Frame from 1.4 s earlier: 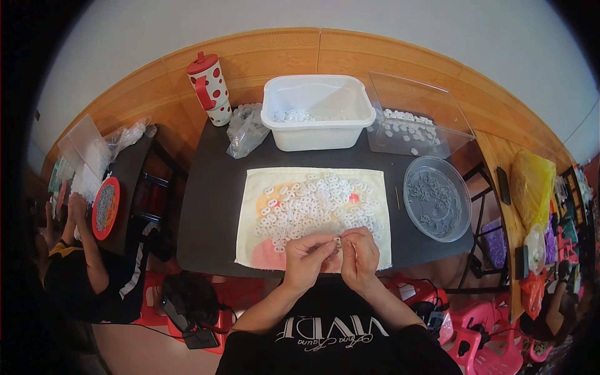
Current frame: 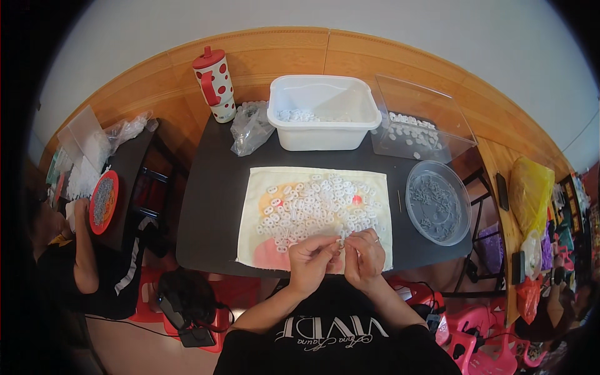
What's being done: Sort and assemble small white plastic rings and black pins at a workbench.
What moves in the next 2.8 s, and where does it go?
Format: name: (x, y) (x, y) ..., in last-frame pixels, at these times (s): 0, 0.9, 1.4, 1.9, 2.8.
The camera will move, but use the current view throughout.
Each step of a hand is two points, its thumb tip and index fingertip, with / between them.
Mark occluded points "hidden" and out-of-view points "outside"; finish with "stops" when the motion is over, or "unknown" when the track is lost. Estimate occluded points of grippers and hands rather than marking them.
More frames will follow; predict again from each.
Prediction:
small white plastic ring piece: (340, 242) (330, 239) (309, 237) (334, 248) (338, 243)
left hand: (336, 247)/(338, 239) (326, 244)/(330, 236) (302, 239)/(305, 233) (327, 249)/(330, 243) (333, 252)/(338, 239)
right hand: (351, 243)/(348, 239) (354, 239)/(355, 232) (329, 252)/(330, 245) (350, 245)/(349, 237) (346, 245)/(345, 239)

